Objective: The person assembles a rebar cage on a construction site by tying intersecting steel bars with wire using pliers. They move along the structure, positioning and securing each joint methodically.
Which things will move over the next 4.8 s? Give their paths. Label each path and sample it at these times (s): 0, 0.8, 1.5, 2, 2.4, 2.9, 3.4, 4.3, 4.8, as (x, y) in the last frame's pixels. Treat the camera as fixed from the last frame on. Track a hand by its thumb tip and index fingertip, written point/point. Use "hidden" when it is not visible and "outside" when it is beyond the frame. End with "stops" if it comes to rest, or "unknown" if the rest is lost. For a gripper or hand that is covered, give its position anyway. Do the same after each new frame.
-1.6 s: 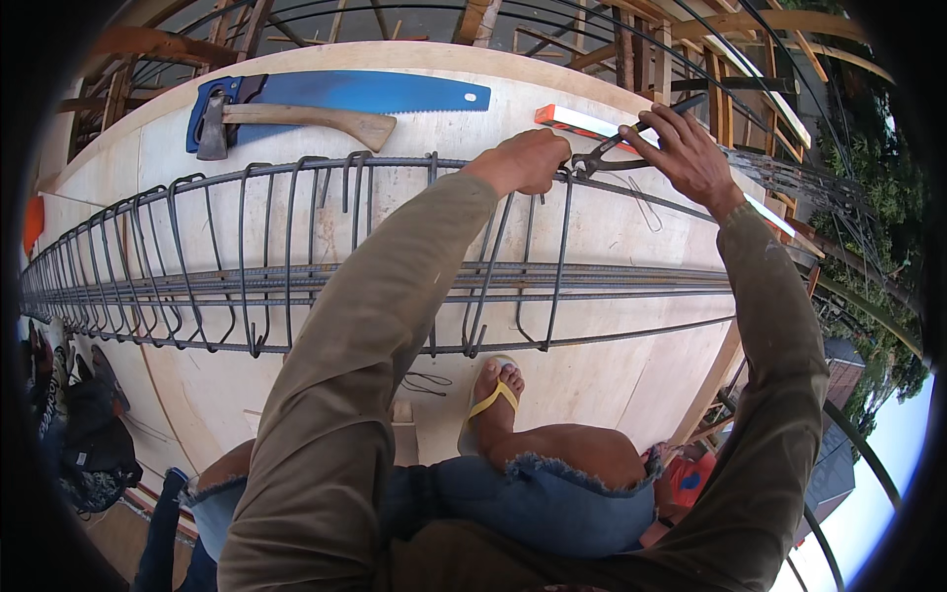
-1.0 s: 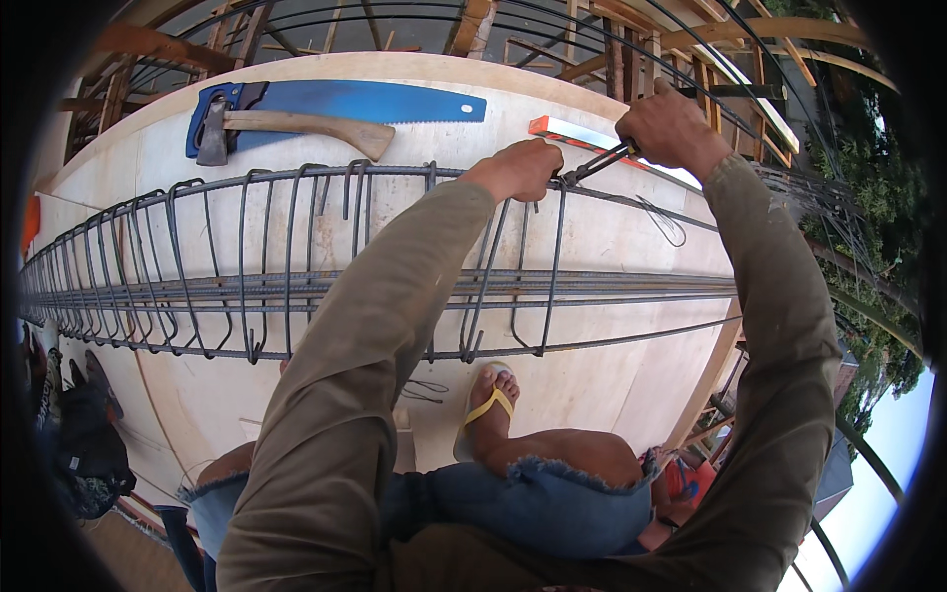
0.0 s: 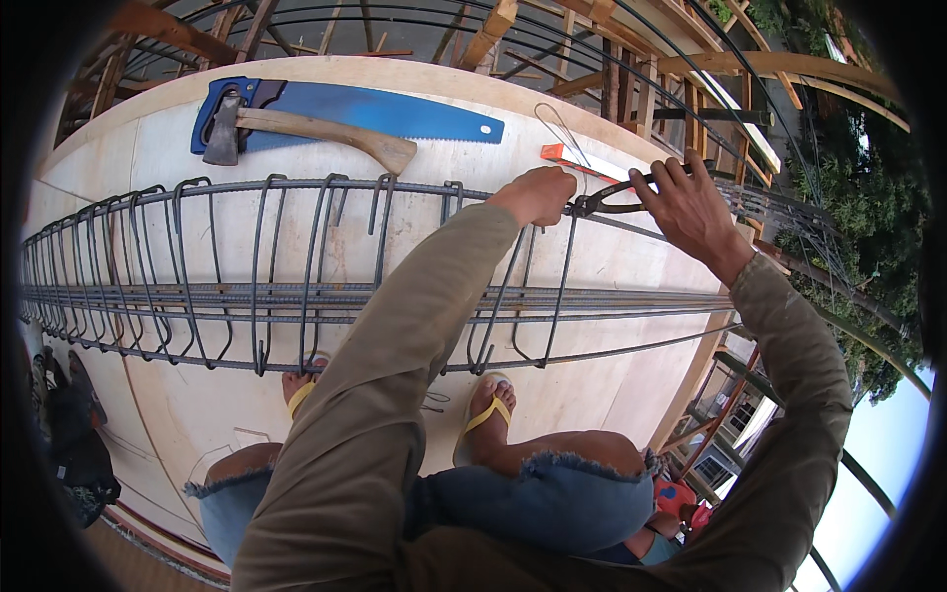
black tying pliers with yellow-trimmed handles: (621, 195) (621, 212) (629, 212) (634, 231) (633, 242) (633, 242) (632, 189) (635, 215) (599, 251)
thin looped piece of tie wire: (564, 136) (638, 233) (575, 161) (599, 146) (577, 156) (558, 154) (572, 153) (570, 156) (510, 174)
right hand: (656, 195)/(645, 176) (659, 254)/(662, 223) (656, 204)/(691, 226) (683, 260)/(660, 238) (683, 296)/(653, 259) (683, 302)/(656, 270) (706, 210)/(658, 189) (706, 230)/(667, 222) (609, 303)/(602, 295)

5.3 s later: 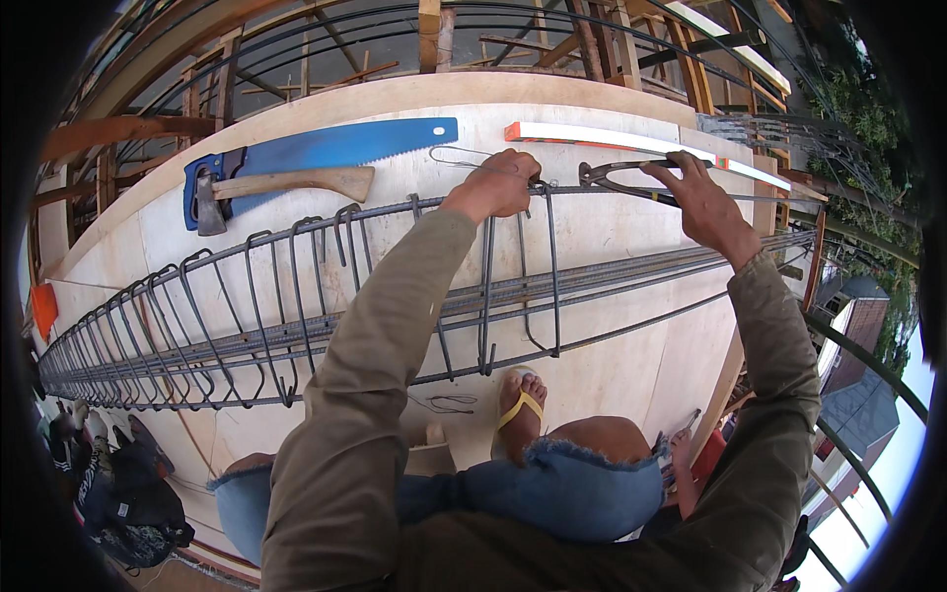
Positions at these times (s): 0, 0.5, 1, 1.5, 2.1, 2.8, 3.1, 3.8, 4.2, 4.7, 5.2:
black tying pliers with yellow-trimmed handles: (627, 176) (604, 158) (600, 161) (596, 158) (607, 176) (585, 154) (614, 169) (603, 160) (596, 164) (594, 159) (606, 178)
thin looped piece of tie wire: (466, 157) (482, 145) (485, 137) (524, 101) (597, 135) (588, 206) (583, 234) (519, 115) (565, 120) (614, 230) (574, 259)
right hand: (693, 196)/(650, 163) (658, 150)/(620, 123) (650, 146)/(619, 124) (645, 140)/(639, 137) (667, 220)/(672, 185) (619, 120)/(609, 101) (666, 178)/(674, 166) (638, 146)/(628, 123) (645, 155)/(624, 134) (632, 140)/(635, 134) (659, 202)/(644, 159)

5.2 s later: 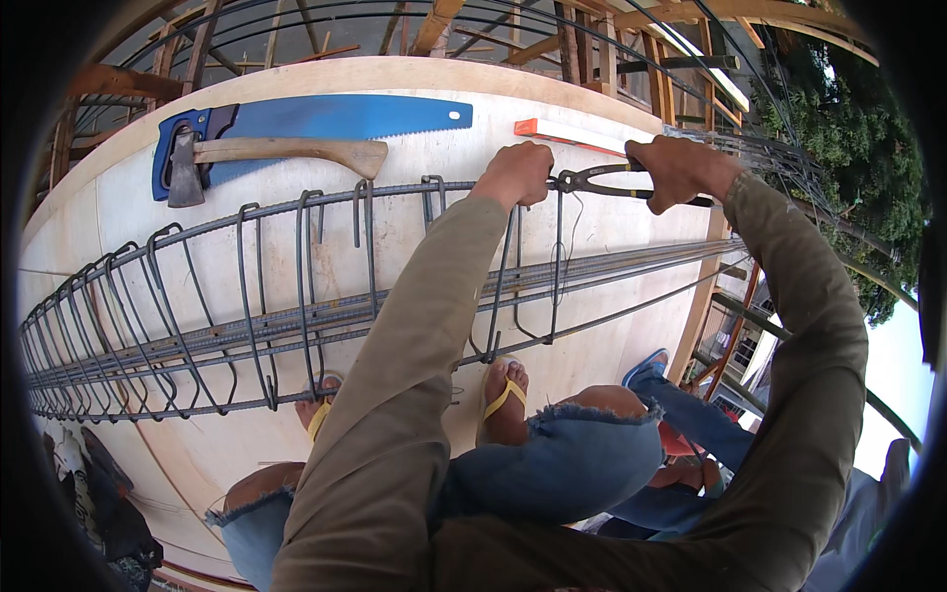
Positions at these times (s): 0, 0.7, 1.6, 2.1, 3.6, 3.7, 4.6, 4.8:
black tying pliers with yellow-trimmed handles: (610, 181) (606, 176) (579, 316) outside outside outside hidden hidden
thin looped piece of tie wire: (568, 252) (598, 125) (502, 323) outside outside outside hidden hidden
left hand: (528, 183)/(536, 180) (524, 184)/(534, 178) (535, 350)/(513, 362) outside outside outside outside outside
right hand: (657, 206)/(644, 167) (649, 178)/(633, 151) (621, 364)/(586, 328) outside outside outside unknown

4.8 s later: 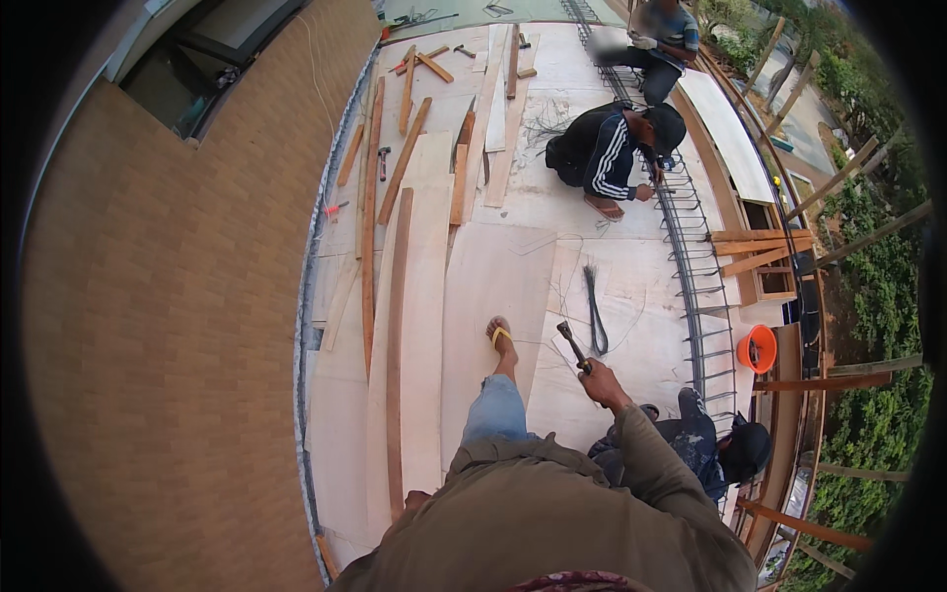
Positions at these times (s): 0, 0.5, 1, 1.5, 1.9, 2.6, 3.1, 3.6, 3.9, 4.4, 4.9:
black tying pliers with yellow-trimmed handles: (577, 351) (608, 329) (573, 143) (551, 57) (560, 74) (578, 2) outside outside outside outside outside
thin looped piece of tie wire: hidden (427, 145) (451, 64) (466, 22) (474, 2) hidden hidden hidden hidden hidden outside
left hand: (429, 494)/(426, 497) (418, 155)/(419, 156) (414, 149)/(413, 153) (435, 117)/(432, 122) (468, 4)/(468, 5) (488, 8)/(486, 9) outside outside outside outside outside
right hand: (582, 375)/(583, 367) (610, 344)/(609, 353) (578, 148)/(581, 157) (549, 61)/(554, 66) (557, 75)/(559, 81) (578, 3)/(581, 7) outside outside outside outside outside

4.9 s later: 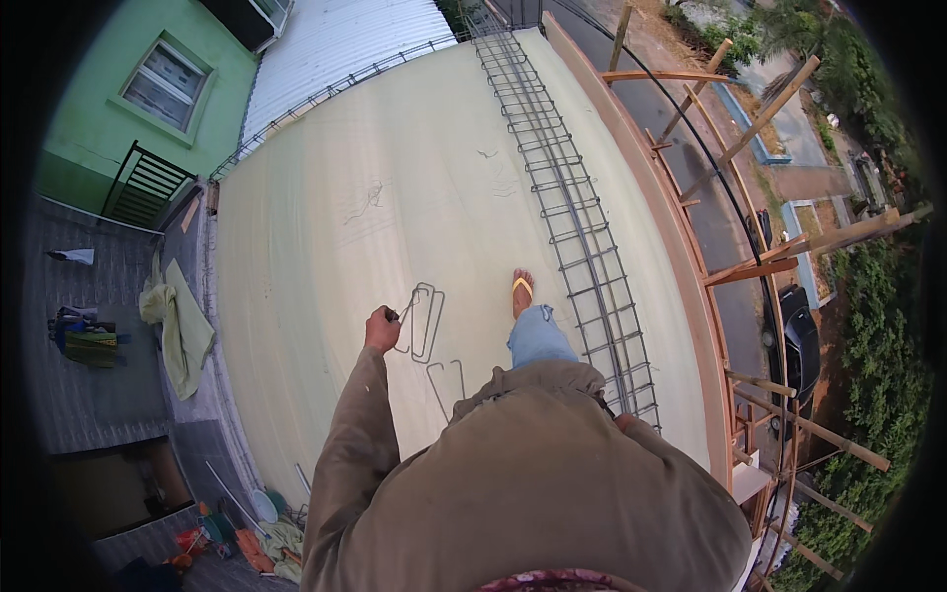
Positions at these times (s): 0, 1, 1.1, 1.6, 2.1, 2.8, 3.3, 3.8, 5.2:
black tying pliers with yellow-trimmed handles: (593, 335) (508, 130) (507, 111) (504, 41) outside outside (478, 62) (464, 60) (473, 57)
thin looped piece of tie wire: (405, 308) (346, 99) (352, 65) (380, 42) outside (445, 4) (464, 10) (492, 43) (504, 54)
left hand: (394, 325)/(393, 322) (334, 107)/(335, 109) (339, 75)/(340, 76) (372, 46)/(372, 48) outside/(406, 1) outside (457, 9)/(453, 7) (486, 38)/(488, 37) (504, 51)/(504, 49)
right hand: (614, 424)/(615, 425) (507, 138)/(512, 146) (508, 147)/(509, 156) (499, 44)/(506, 49) outside/(470, 6) outside/(422, 3) (466, 58)/(467, 63) (457, 54)/(457, 57) (466, 53)/(468, 58)

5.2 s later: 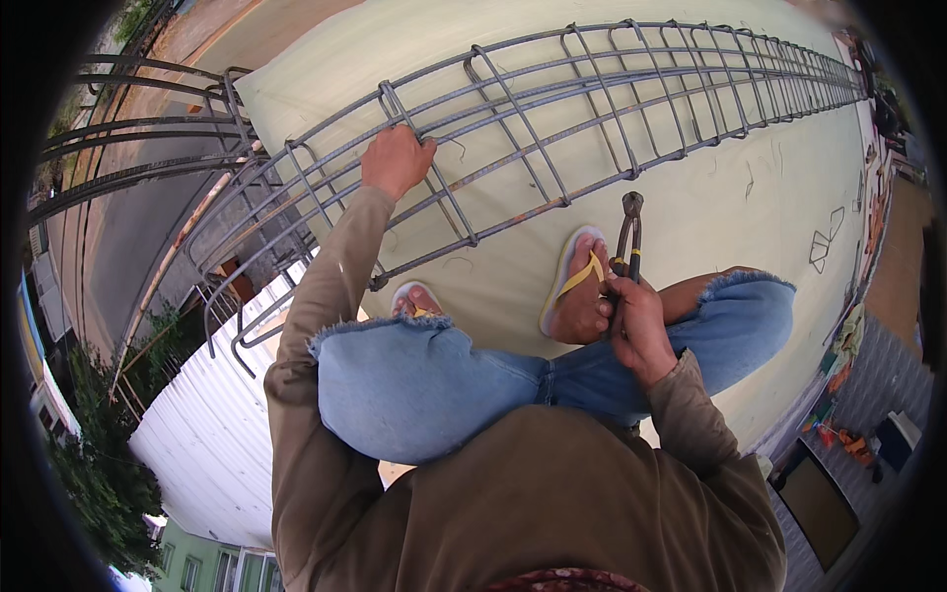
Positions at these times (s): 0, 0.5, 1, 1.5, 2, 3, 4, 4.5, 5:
black tying pliers with yellow-trimmed handles: (629, 244) (566, 265) (594, 247) (585, 240) (752, 119) (680, 189) (674, 200) (673, 227) (673, 227)
thin looped piece of tie wire: (448, 142) (451, 144) (497, 49) (508, 39) (495, 30) (270, 201) (355, 150) (392, 131) (578, 102)
left hand: (434, 142)/(405, 150) (424, 141)/(403, 156) (474, 45)/(451, 56) (490, 53)/(464, 57) (477, 35)/(457, 52) (212, 108)/(250, 113) (271, 114)/(287, 111) (380, 112)/(382, 111) (574, 106)/(566, 112)
right hand: (607, 278)/(604, 264) (561, 300)/(564, 280) (574, 292)/(572, 285) (583, 284)/(581, 276) (755, 170)/(753, 143) (658, 223)/(664, 203) (652, 233)/(666, 216) (636, 218)/(647, 195) (604, 95)/(587, 95)

